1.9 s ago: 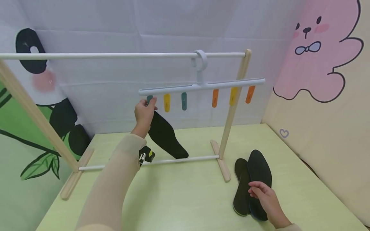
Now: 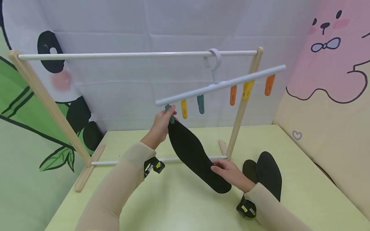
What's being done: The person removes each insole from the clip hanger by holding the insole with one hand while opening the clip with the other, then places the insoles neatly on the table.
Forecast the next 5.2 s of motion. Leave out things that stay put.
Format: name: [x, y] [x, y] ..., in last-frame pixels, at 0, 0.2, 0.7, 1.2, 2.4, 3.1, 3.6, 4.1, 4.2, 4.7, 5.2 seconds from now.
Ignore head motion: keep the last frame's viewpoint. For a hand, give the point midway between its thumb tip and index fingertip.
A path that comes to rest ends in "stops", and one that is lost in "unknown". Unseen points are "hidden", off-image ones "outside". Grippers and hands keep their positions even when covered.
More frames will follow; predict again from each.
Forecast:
right hand: [205, 166] [201, 166] [191, 155] [188, 155] [185, 158] stops

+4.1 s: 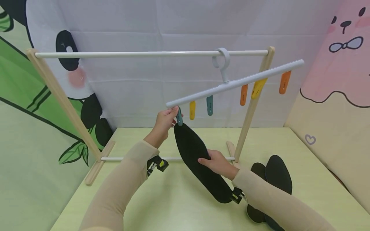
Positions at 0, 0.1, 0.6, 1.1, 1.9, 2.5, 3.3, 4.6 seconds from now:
black insole: [200, 163] [200, 163] [200, 163] [200, 163] [203, 164] [204, 164] [211, 161] [218, 164]
right hand: [193, 157] [193, 157] [193, 158] [193, 158] [195, 159] [196, 159] [203, 155] [210, 157]

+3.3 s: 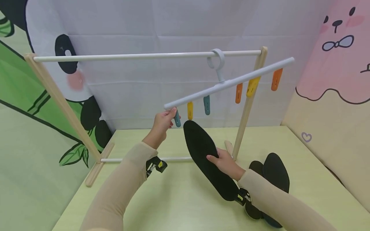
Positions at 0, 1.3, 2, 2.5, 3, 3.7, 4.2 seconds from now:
black insole: [209, 160] [216, 162] [224, 163] [229, 162] [235, 163] [243, 163] [251, 166]
right hand: [200, 154] [208, 156] [216, 156] [221, 154] [226, 157] [235, 158] [243, 160]

